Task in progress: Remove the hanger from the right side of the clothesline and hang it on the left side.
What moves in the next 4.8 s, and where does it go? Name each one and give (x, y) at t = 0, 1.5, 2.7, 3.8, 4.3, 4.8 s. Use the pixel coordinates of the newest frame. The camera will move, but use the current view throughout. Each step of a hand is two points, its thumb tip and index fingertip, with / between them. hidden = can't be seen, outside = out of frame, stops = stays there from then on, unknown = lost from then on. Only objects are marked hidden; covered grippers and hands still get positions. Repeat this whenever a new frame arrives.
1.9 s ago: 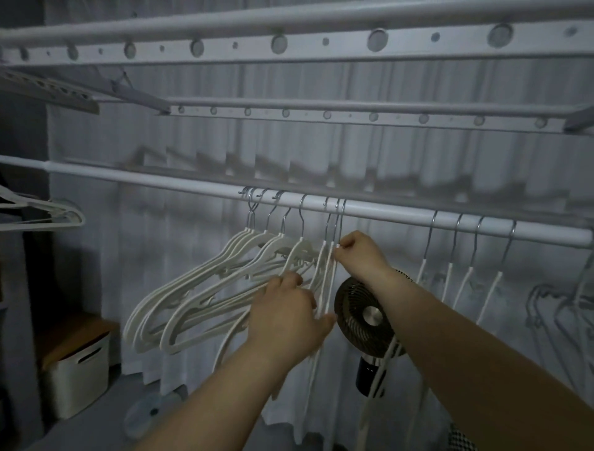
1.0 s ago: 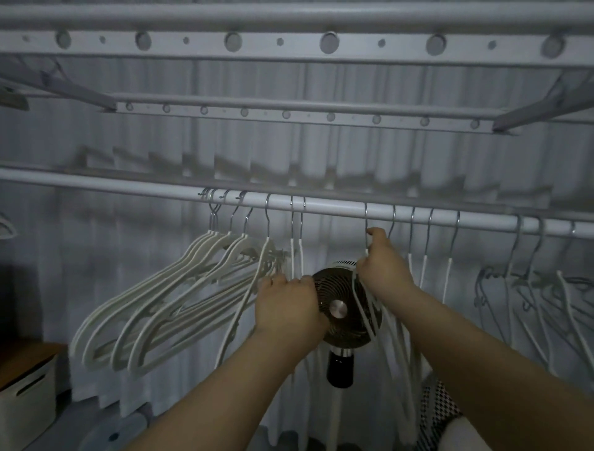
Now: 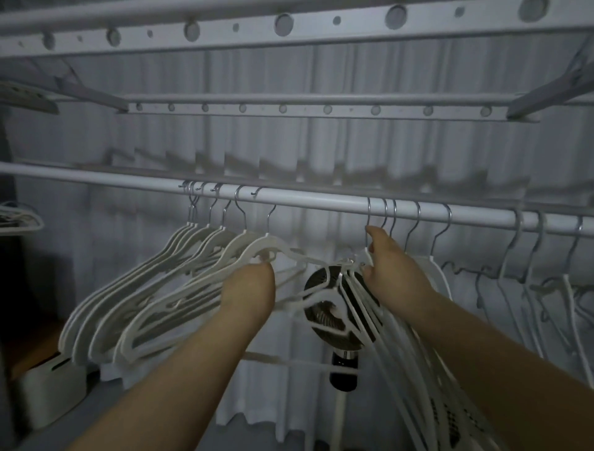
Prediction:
white plastic hanger: (246, 302) (236, 296) (216, 335) outside outside (270, 367)
white plastic hanger: (390, 344) (368, 325) stops
bunch of white hangers: (441, 344) (424, 340) stops
left hand: (254, 274)/(260, 271) (222, 333)/(228, 303) (114, 334)/(124, 356) (121, 419)/(135, 409) (247, 448)/(249, 408) (272, 350)/(276, 328)
right hand: (363, 265)/(361, 220) (248, 309)/(232, 286) (264, 262)/(264, 259) (200, 292)/(179, 352) (243, 268)/(228, 308) (293, 234)/(288, 256)

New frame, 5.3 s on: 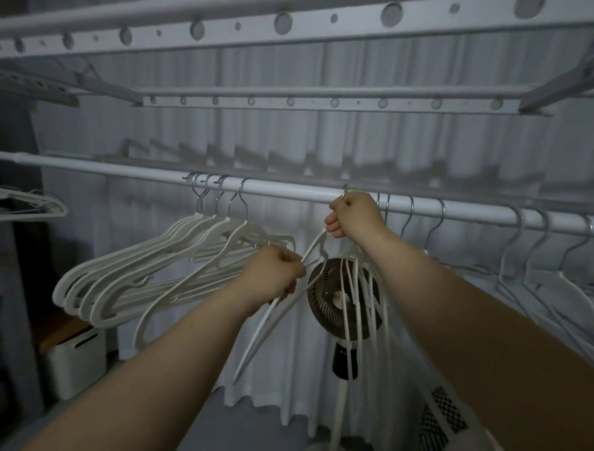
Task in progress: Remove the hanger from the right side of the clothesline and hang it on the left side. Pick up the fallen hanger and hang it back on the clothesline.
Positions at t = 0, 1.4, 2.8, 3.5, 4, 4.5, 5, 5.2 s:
white plastic hanger: (297, 293) hidden hidden hidden (312, 298) stops
left hand: (299, 269)/(301, 277) outside outside outside outside outside (106, 438)/outside (151, 369)/(165, 368)
right hand: (334, 202)/(323, 207) outside outside outside outside outside outside (215, 365)/(214, 368)

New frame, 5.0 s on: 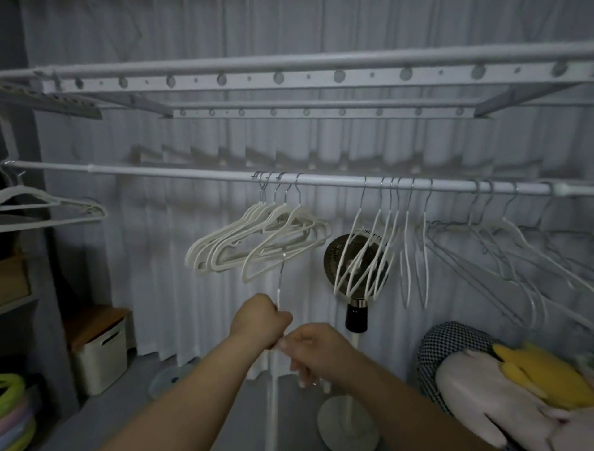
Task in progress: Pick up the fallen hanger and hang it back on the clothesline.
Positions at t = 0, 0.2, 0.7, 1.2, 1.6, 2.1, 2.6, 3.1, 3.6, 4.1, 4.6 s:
white plastic hanger: (353, 251) (353, 251) (347, 261) (342, 257) (341, 253) (330, 250) (341, 247) (356, 248) (360, 250) (348, 247) (348, 247)
white plastic hanger: (276, 349) (284, 333) (313, 246) (321, 257) (323, 249) (318, 247) (330, 248) (349, 250) (346, 252) (339, 247) (339, 247)
white plastic hanger: (286, 242) (286, 242) (286, 242) (286, 242) (286, 242) (277, 245) (320, 246) (343, 250) (337, 253) (334, 247) (334, 247)
white plastic hanger: hidden hidden hidden hidden (263, 239) (253, 236) (270, 232) (295, 230) (295, 235) (289, 242) (288, 247)
white plastic hanger: hidden hidden hidden hidden hidden (245, 231) (263, 227) (289, 226) (289, 230) (282, 231) (279, 234)
white plastic hanger: (367, 253) (367, 253) (362, 262) (364, 252) hidden hidden hidden hidden hidden (359, 227) (359, 227)
left hand: (281, 314)/(276, 329) (291, 283)/(292, 286) (321, 207)/(328, 203) (339, 216)/(342, 218) (290, 199)/(292, 200) (254, 231)/(252, 220) (258, 221)/(255, 218) (282, 214)/(278, 213) (282, 221)/(275, 223) (287, 223)/(289, 231) (284, 223)/(282, 224)
right hand: (274, 342)/(277, 356) (331, 273)/(326, 278) (358, 193)/(356, 173) (353, 185)/(356, 174) (324, 180)/(325, 163) (288, 186)/(288, 171) (322, 186)/(317, 173) (344, 189)/(333, 172) (339, 187)/(331, 171) (303, 200)/(303, 206) (313, 201)/(308, 207)

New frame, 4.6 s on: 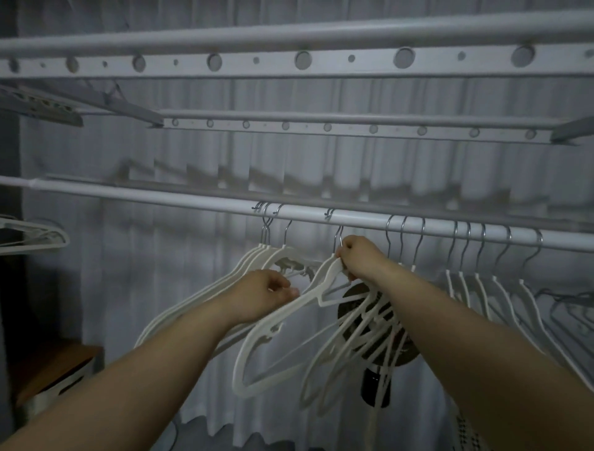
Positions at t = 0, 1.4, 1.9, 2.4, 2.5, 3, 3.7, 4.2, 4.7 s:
white plastic hanger: (302, 325) (313, 314) (308, 313) (314, 307) (314, 319) (306, 432) hidden hidden outside
white plastic hanger: (290, 312) (272, 297) (263, 316) (267, 308) stops
left hand: (297, 285)/(293, 283) (273, 271)/(277, 275) (266, 296)/(270, 306) (263, 261)/(262, 283) (259, 251)/(261, 267) (285, 333)/(281, 324) outside outside outside
right hand: (341, 250)/(333, 258) (340, 254)/(336, 256) (347, 257)/(343, 259) (343, 264)/(342, 261) (342, 271)/(340, 268) (310, 316)/(309, 326) outside outside (260, 375)/(269, 372)

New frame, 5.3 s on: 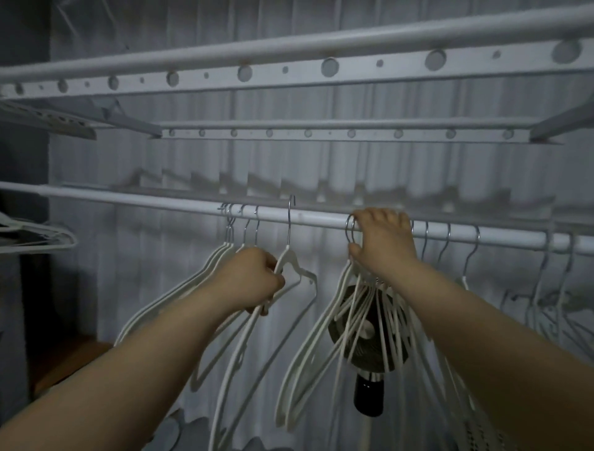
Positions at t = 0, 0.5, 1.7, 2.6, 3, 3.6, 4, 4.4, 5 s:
white plastic hanger: (357, 335) (359, 324) (361, 332) (367, 324) stops
white plastic hanger: (325, 339) (334, 335) (350, 332) (350, 324) stops
white plastic hanger: (314, 339) (324, 335) (344, 332) (342, 325) stops
white plastic hanger: (265, 335) (302, 334) (336, 332) (333, 325) stops
white plastic hanger: (232, 312) (232, 312) (252, 306) (220, 379) outside outside outside (177, 364) (231, 303)
left hand: (277, 277)/(281, 284) (323, 277)/(322, 279) (240, 283)/(250, 273) (202, 358)/(211, 337) outside outside outside/(175, 447) (208, 330)/(223, 324) (251, 278)/(263, 272)
right hand: (348, 240)/(351, 211) (347, 230)/(349, 202) (341, 234)/(342, 205) (263, 266)/(268, 239) (153, 323)/(160, 348) (131, 339)/(117, 382) (208, 295)/(196, 323) (279, 248)/(279, 244) (300, 233)/(300, 204)

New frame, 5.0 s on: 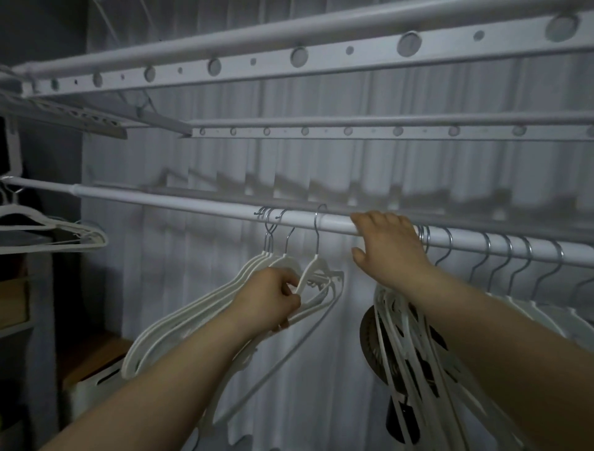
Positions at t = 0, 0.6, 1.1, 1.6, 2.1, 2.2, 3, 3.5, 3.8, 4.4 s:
white plastic hanger: (278, 330) (270, 330) (295, 342) (318, 341) (319, 348) (315, 347) hidden hidden hidden hidden
white plastic hanger: (237, 312) (248, 310) (247, 320) (272, 315) (265, 357) (253, 365) outside outside outside outside
left hand: (293, 294)/(307, 288) (267, 288)/(265, 264) (246, 290)/(250, 288) (273, 279)/(271, 284) (268, 322)/(263, 323) (250, 333)/(247, 333) outside outside outside outside
right hand: (348, 243)/(348, 209) (307, 233)/(312, 203) (323, 234)/(326, 211) (337, 236)/(337, 211) (337, 235)/(336, 208) (334, 235)/(333, 204) (17, 395)/(21, 437) outside outside (145, 353)/(129, 383)

